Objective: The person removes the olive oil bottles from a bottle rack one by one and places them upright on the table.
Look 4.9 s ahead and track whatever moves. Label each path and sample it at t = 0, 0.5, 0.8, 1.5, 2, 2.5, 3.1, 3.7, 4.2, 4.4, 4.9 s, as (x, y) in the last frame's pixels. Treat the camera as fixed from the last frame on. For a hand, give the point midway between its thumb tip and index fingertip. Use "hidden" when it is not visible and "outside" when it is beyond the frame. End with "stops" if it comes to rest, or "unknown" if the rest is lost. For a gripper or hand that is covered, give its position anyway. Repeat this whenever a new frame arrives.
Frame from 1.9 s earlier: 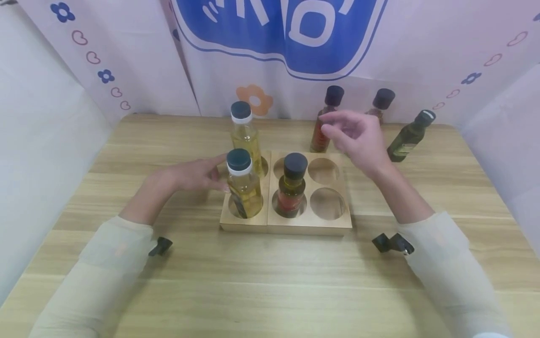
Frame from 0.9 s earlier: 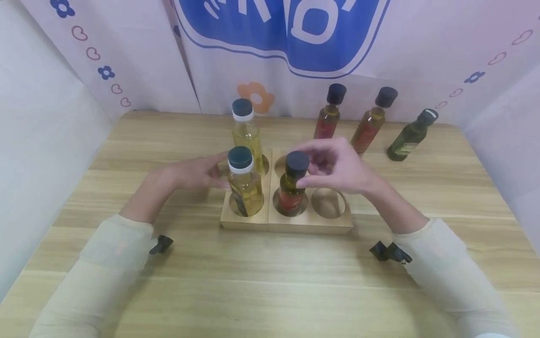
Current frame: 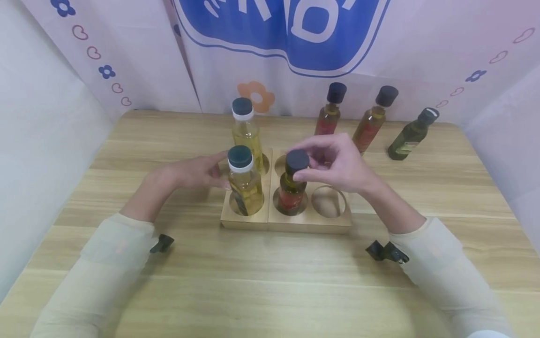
small red-label oil bottle with black cap: (293, 185) (294, 185) (293, 185) (293, 185) (294, 185) (293, 184) (296, 180) (296, 172) (299, 161) (300, 158) (302, 147)
right hand: (284, 165) (285, 167) (285, 167) (285, 167) (286, 166) (286, 165) (289, 155) (292, 149) (292, 131) (295, 127) (296, 114)

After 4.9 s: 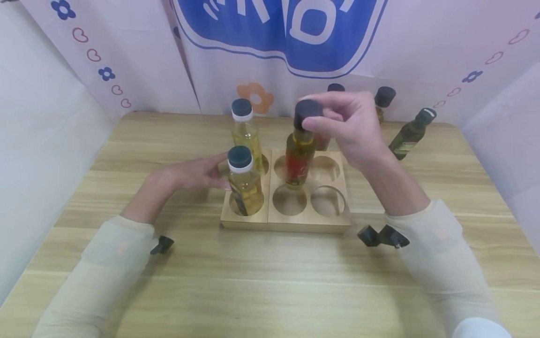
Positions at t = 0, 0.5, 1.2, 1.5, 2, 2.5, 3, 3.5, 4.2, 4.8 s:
small red-label oil bottle with black cap: (300, 147) (297, 133) (296, 107) (292, 105) (288, 109) (284, 114) stops
right hand: (295, 115) (291, 96) (285, 69) (280, 68) (275, 74) (273, 81) (274, 84) (278, 84) (283, 86) (296, 107)

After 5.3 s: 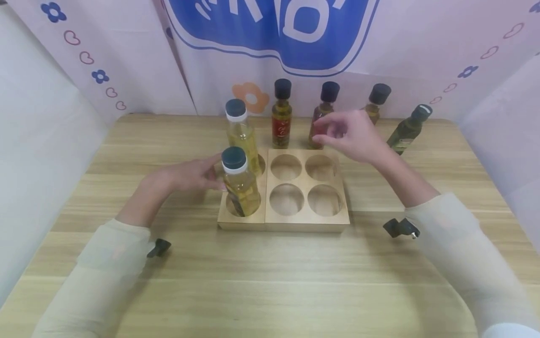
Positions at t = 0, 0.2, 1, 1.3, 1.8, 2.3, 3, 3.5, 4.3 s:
left hand: (223, 170) (223, 170) (223, 170) (224, 169) (223, 170) (223, 170) (224, 166) (212, 136) (230, 123)
right hand: (308, 132) (313, 139) (323, 167) (326, 172) stops

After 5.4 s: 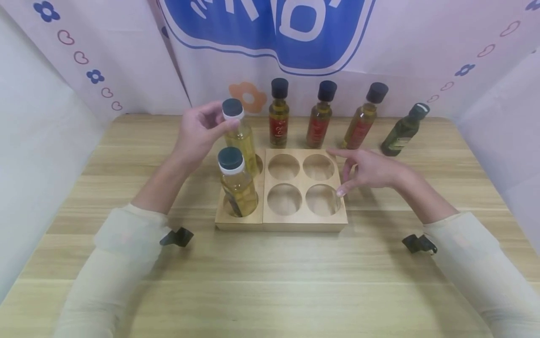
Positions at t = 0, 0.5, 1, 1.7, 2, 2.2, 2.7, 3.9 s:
clear pale-yellow oil bottle: (239, 137) (239, 137) (239, 137) (238, 131) (238, 126) (236, 123) (235, 115) (235, 90)
left hand: (232, 117) (232, 110) (232, 110) (230, 100) (229, 92) (228, 88) (226, 75) (227, 42)

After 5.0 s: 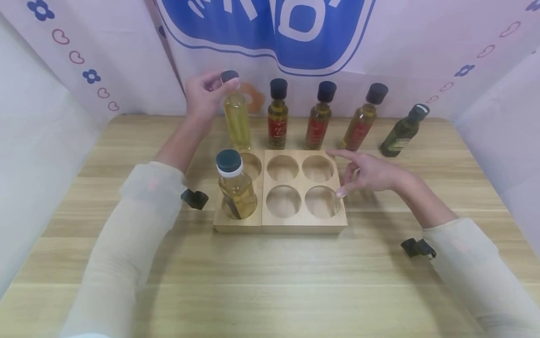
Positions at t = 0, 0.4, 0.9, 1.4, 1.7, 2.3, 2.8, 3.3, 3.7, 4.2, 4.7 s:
square golden oil bottle with black label: (237, 187) (237, 187) (237, 187) (237, 187) (237, 187) (237, 187) (238, 186) (237, 185) (237, 185) (234, 182) (232, 177)
left hand: (231, 78) (232, 82) (216, 75) (217, 97) (224, 113) (229, 162) (234, 172) (234, 168) (233, 164) (230, 160) (227, 151)

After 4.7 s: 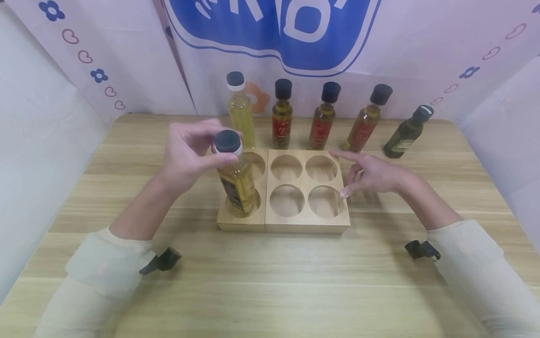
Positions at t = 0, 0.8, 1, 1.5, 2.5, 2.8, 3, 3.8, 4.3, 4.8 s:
square golden oil bottle with black label: (236, 176) (236, 164) (234, 160) (232, 149) (206, 124) (199, 120) (196, 120) stops
left hand: (233, 150) (231, 130) (229, 124) (223, 109) (193, 81) (185, 79) (181, 78) (182, 74) (181, 78) (182, 82)

